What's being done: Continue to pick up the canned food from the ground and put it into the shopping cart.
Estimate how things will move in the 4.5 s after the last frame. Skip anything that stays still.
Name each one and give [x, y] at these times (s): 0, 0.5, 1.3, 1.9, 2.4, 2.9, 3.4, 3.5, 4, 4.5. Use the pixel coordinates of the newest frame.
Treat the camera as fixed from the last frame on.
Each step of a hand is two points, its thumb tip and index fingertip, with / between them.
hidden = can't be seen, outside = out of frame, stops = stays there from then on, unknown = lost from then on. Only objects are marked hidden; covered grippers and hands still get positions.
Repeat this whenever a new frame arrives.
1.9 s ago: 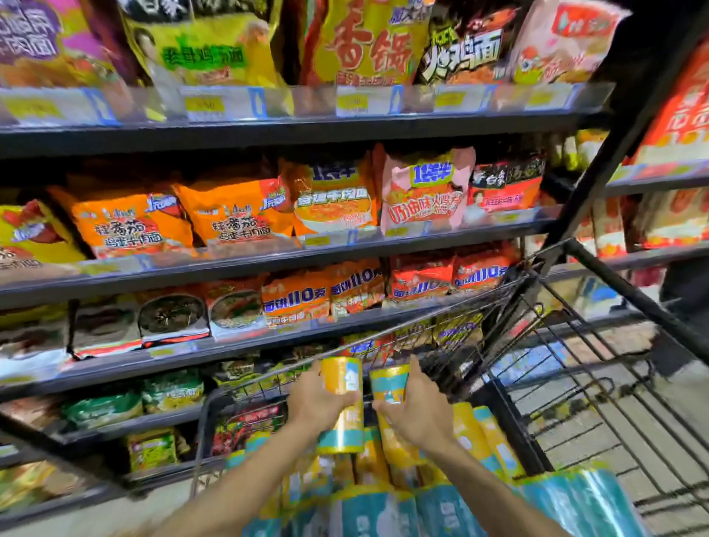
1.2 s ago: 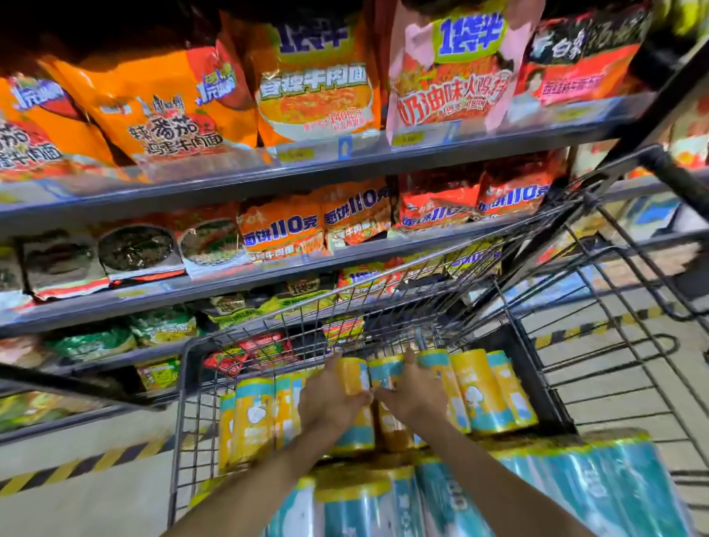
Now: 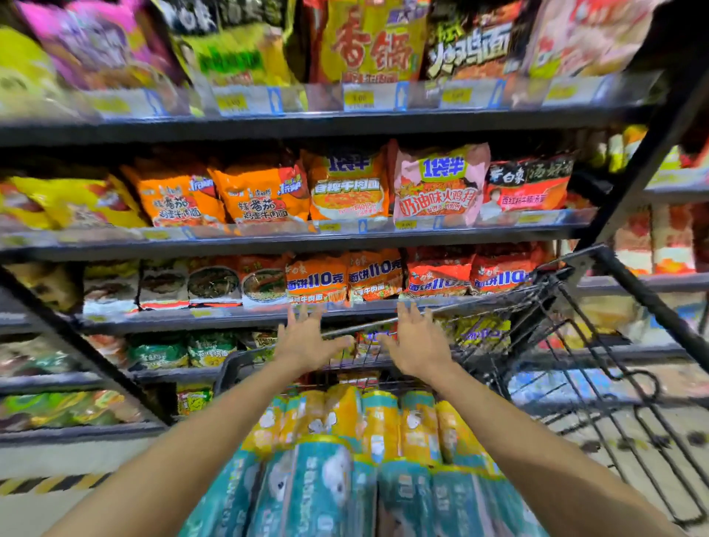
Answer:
left hand: [350, 333]/[316, 296] [52, 500]/outside unknown
right hand: [377, 328]/[401, 293] [90, 437]/[119, 346] unknown

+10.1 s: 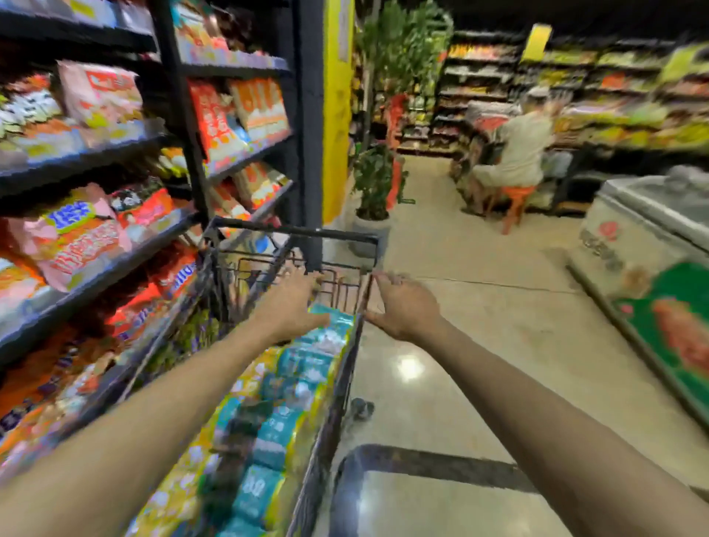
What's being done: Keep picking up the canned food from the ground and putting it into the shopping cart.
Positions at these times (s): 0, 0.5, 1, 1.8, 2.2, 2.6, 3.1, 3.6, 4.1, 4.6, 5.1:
yellow can with teal band: hidden outside outside outside outside outside outside outside outside outside [391, 423]
yellow can with teal band: hidden outside outside outside outside outside outside outside hidden outside [499, 380]
left hand: [334, 315]/[318, 268] outside/[660, 461] outside outside outside outside outside outside unknown
right hand: [358, 308]/[373, 268] outside outside outside outside outside outside outside unknown

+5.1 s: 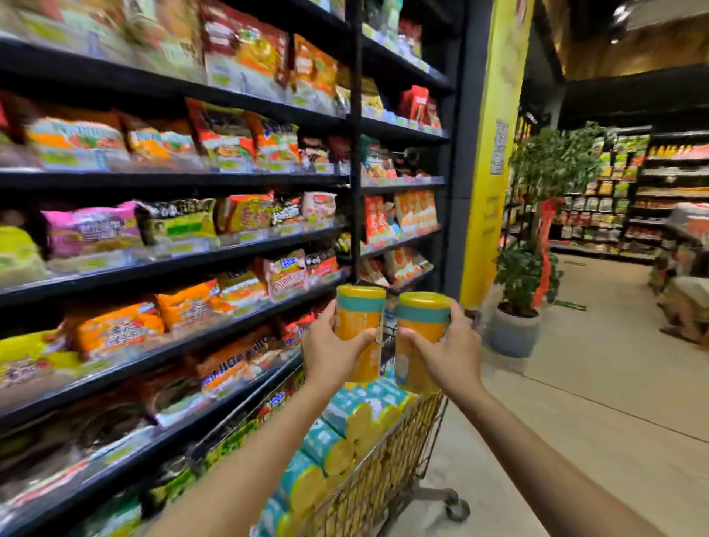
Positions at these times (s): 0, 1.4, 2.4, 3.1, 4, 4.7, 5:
yellow can with teal band: [359, 332] [249, 392] [245, 432] [250, 437] stops
yellow can with teal band: [421, 341] [287, 376] [283, 399] [289, 398] hidden hidden hidden
left hand: [374, 327]/[350, 307] [254, 397]/[235, 409] [251, 436]/[235, 452] [248, 365]/[210, 348] unknown
right hand: [391, 327]/[423, 304] [270, 384]/[283, 373] [267, 418]/[285, 406] [257, 354]/[250, 327] outside unknown

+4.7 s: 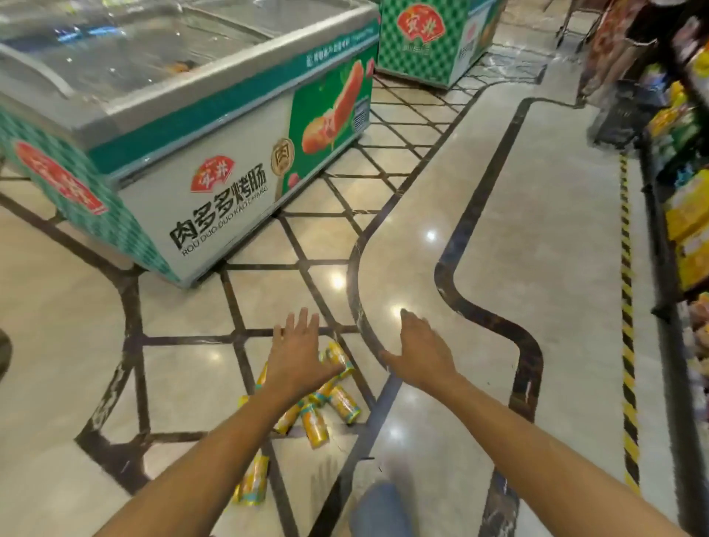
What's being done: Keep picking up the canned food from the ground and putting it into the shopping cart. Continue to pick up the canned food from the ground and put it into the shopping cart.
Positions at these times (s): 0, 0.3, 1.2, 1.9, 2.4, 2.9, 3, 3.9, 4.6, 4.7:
yellow can with teal band: [315, 424] [315, 424] [312, 418] [319, 300] [435, 71] outside outside hidden hidden hidden
yellow can with teal band: [343, 403] [343, 403] [340, 402] [344, 297] [480, 86] outside outside hidden hidden hidden
left hand: [349, 357]/[314, 304] [344, 350]/[310, 319] [322, 418]/[300, 406] [330, 302]/[303, 279] [442, 96]/[410, 34] outside outside unknown
right hand: [378, 344]/[403, 305] [363, 338]/[378, 316] [336, 411]/[346, 394] [333, 297]/[352, 289] [453, 93]/[481, 81] outside outside unknown

